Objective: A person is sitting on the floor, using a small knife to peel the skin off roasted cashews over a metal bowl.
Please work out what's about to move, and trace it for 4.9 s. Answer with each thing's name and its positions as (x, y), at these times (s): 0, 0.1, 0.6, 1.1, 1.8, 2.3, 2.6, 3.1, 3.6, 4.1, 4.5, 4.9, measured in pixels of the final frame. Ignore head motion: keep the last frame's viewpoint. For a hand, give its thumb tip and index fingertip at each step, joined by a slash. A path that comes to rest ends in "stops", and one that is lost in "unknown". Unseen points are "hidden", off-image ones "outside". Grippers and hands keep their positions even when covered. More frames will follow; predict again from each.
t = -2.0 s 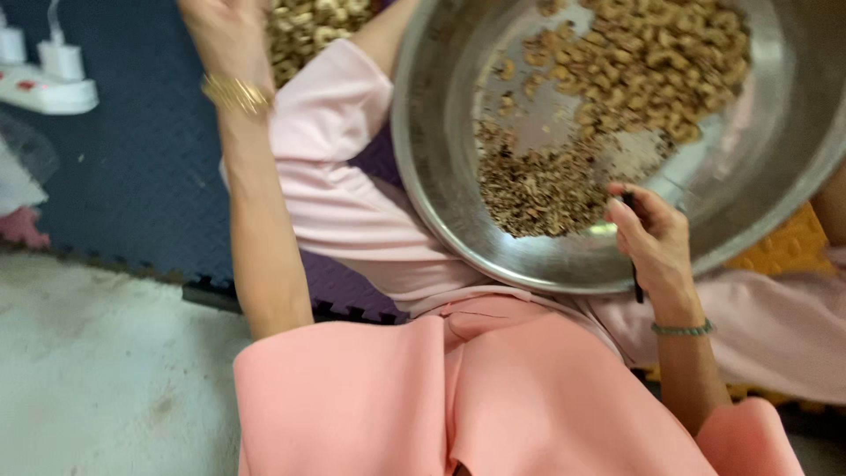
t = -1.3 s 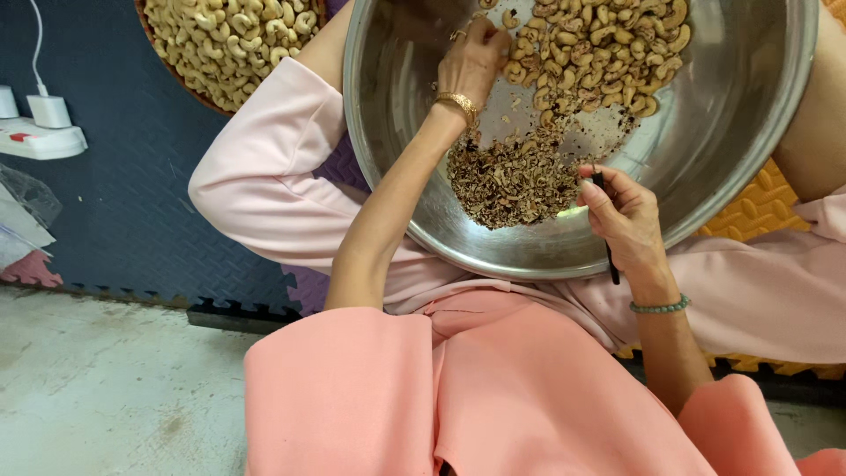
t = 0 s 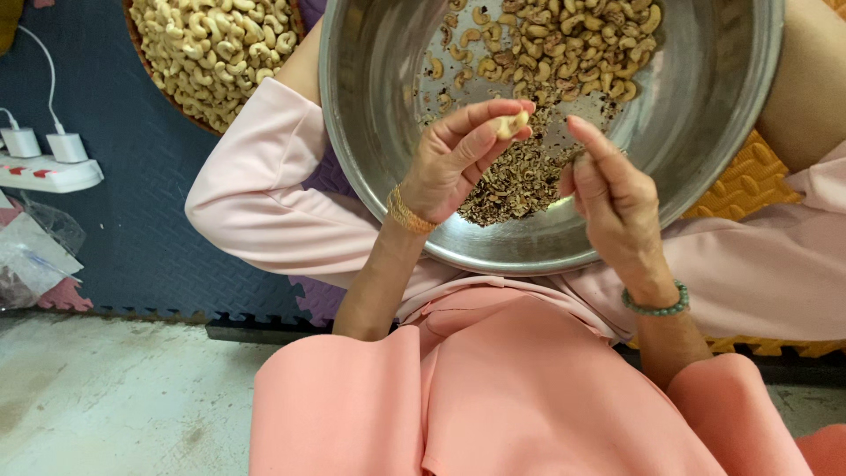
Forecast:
small black-handled knife: (574, 156) (562, 170) (553, 185) (556, 190) (542, 187) (551, 187) (557, 187) (537, 185) (545, 201) (540, 199) (536, 199) (533, 198)
cashew nut: (510, 126) (516, 135) (531, 154) (527, 171) (519, 171) (523, 167) (514, 157) (511, 161) (517, 176) (517, 183) (516, 186) (515, 178)
left hand: (500, 133)/(515, 106) (500, 136)/(516, 113) (514, 160)/(526, 127) (507, 172)/(522, 148) (504, 170)/(520, 149) (503, 171)/(517, 147) (496, 164)/(510, 134) (489, 161)/(504, 140) (498, 183)/(513, 150) (501, 184)/(512, 156) (502, 189)/(510, 161) (498, 184)/(506, 155)
right hand: (580, 168)/(569, 126) (567, 178)/(554, 136) (560, 195)/(542, 159) (558, 201)/(545, 167) (554, 192)/(535, 164) (558, 184)/(536, 158) (561, 193)/(543, 163) (544, 191)/(529, 157) (551, 204)/(536, 173) (542, 215)/(523, 188) (542, 216)/(524, 193) (540, 204)/(523, 179)

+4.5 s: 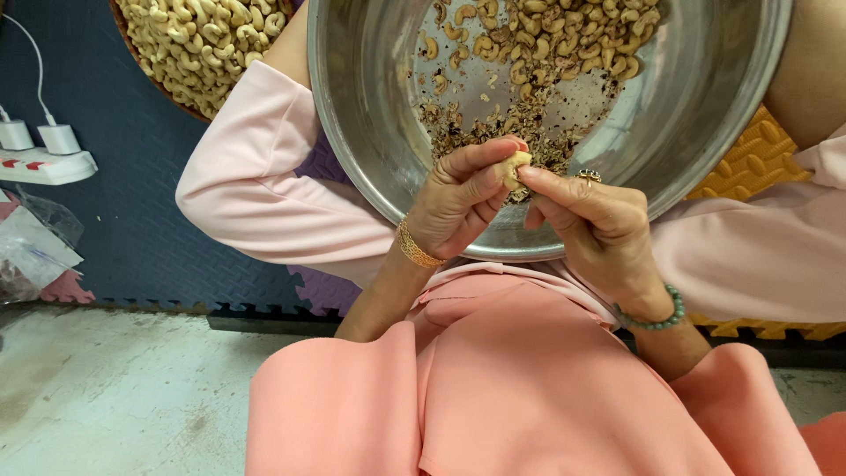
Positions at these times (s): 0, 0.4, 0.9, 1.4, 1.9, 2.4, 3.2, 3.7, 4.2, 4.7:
small black-handled knife: (535, 180) (531, 179) (560, 190) (535, 181) hidden hidden (554, 171) (560, 173) (557, 180) (533, 183)
cashew nut: (514, 168) (512, 159) (514, 158) (520, 151) (520, 145) (526, 140) (520, 148) (506, 157) (489, 161) (489, 165)
left hand: (499, 171)/(508, 142) (495, 166)/(503, 136) (494, 162)/(507, 132) (500, 160)/(515, 128) (504, 155)/(513, 124) (508, 147)/(522, 118) (501, 157)/(513, 124) (501, 181)/(501, 136) (469, 173)/(483, 146) (477, 182)/(481, 148)
right hand: (541, 198)/(521, 174) (538, 187)/(520, 159) (562, 196)/(542, 173) (541, 187)/(525, 159) (546, 174)/(521, 156) (551, 166)/(529, 144) (556, 178)/(543, 151) (544, 182)/(549, 147) (524, 176)/(526, 164) (525, 190)/(514, 163)

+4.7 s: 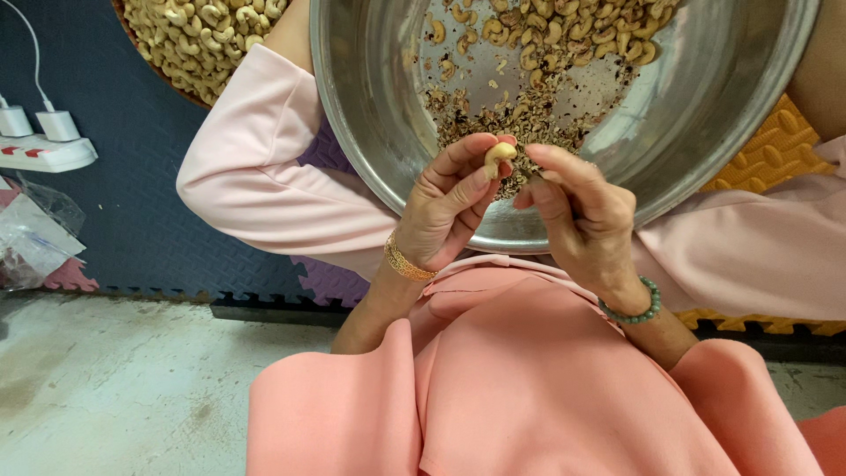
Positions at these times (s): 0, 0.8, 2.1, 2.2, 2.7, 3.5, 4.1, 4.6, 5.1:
small black-handled knife: (545, 176) hidden (573, 164) (572, 164) (502, 160) (497, 162) hidden hidden hidden
cashew nut: (498, 156) (503, 154) (460, 132) (453, 129) (448, 132) (462, 151) stops
left hand: (485, 173)/(490, 138) (488, 163)/(494, 139) (445, 146)/(460, 113) (439, 143)/(453, 110) (432, 141)/(448, 112) (447, 148)/(463, 126) (447, 149)/(464, 120) (457, 155)/(459, 117) (455, 164)/(463, 126)
right hand: (536, 183)/(525, 154) (522, 177)/(503, 164) (546, 158)/(549, 137) (545, 158)/(547, 151) (502, 164)/(477, 128) (500, 167)/(475, 132) (497, 170)/(477, 149) (497, 176)/(474, 154) (500, 176)/(477, 156)

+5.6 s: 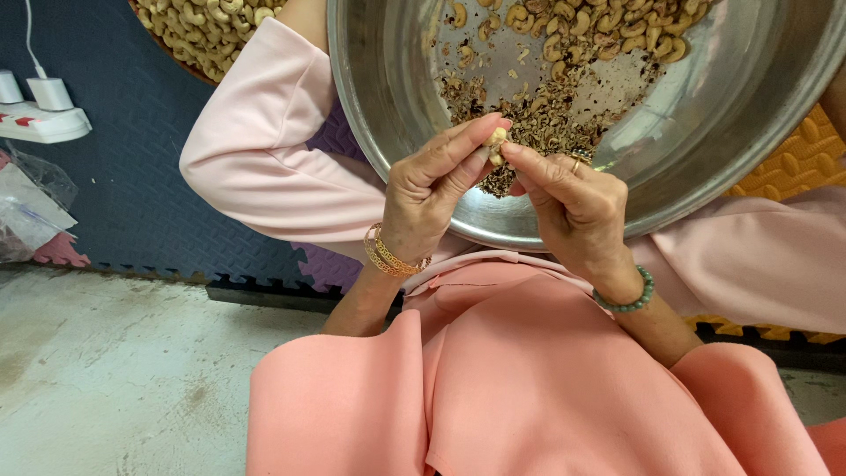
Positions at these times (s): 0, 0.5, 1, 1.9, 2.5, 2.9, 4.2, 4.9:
small black-handled knife: hidden (518, 167) (568, 182) (539, 168) (561, 161) (569, 162) (612, 181) (603, 151)
cashew nut: (497, 145) (497, 147) (500, 146) (501, 148) (510, 161) (509, 157) hidden hidden
cashew nut: (459, 15) (459, 15) (459, 15) (459, 15) (459, 15) (459, 15) (459, 15) (519, 34)
left hand: (485, 157)/(490, 117) (487, 159)/(493, 119) (488, 157)/(494, 118) (490, 160)/(497, 124) (499, 167)/(506, 132) (492, 162)/(506, 133) unknown
right hand: (523, 173)/(501, 153) (521, 174)/(506, 151) (540, 161)/(510, 142) (530, 170)/(523, 130) (518, 161)/(523, 141) (525, 160)/(527, 141) (589, 175)/(585, 164) (614, 152)/(587, 132)

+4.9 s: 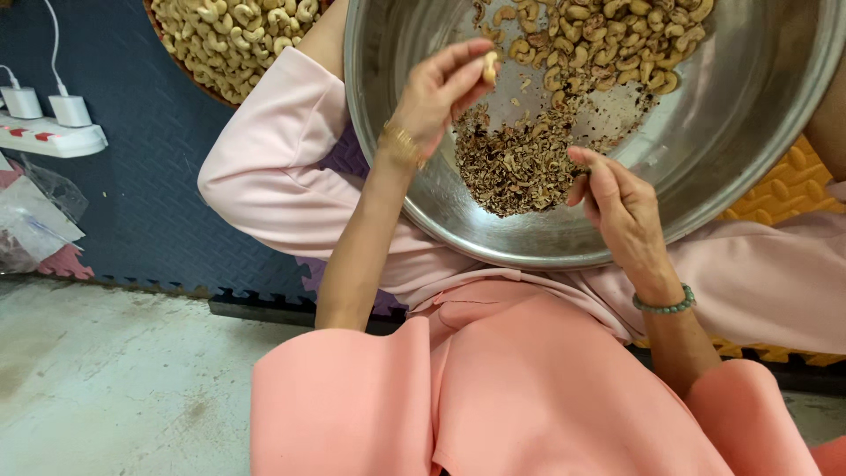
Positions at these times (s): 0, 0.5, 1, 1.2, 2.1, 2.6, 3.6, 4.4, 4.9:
small black-handled knife: (584, 169) (529, 166) (529, 174) (530, 177) (535, 192) (525, 198) (529, 191) (522, 185) (520, 183)
cashew nut: (489, 67) (475, 178) (515, 188) (534, 191) (527, 202) (516, 196) (524, 187) stops
left hand: (481, 73)/(489, 47) (487, 147)/(501, 116) (509, 181)/(511, 134) (511, 183)/(514, 136) (507, 192)/(512, 155) (501, 186)/(506, 150) (499, 175)/(507, 142) stops
right hand: (594, 170)/(569, 152) (537, 176)/(519, 147) (538, 186)/(522, 159) (537, 189)/(522, 164) (544, 195)/(525, 175) (537, 205)/(518, 182) (539, 199)/(518, 169) (533, 195)/(516, 169) (534, 189)/(518, 170)

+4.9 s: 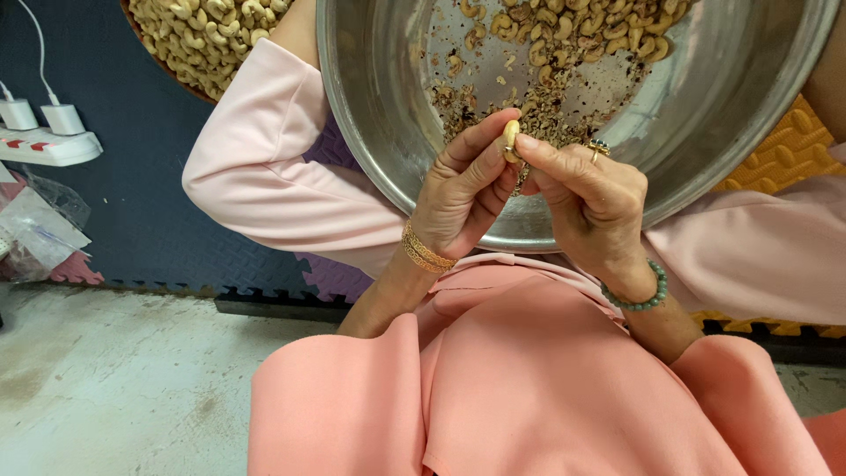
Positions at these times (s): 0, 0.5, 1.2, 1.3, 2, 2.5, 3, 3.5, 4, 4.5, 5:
small black-handled knife: (520, 157) (539, 157) hidden hidden hidden (545, 153) (534, 155) (555, 161) (556, 158) stops
right hand: (535, 164)/(518, 144) (539, 159)/(522, 138) (546, 162)/(518, 142) (543, 163)/(520, 143) (544, 167)/(523, 142) (544, 159)/(528, 125) (544, 163)/(525, 132) (555, 168)/(547, 132) (551, 166)/(529, 140) (543, 161)/(523, 137) (565, 157)/(542, 130)

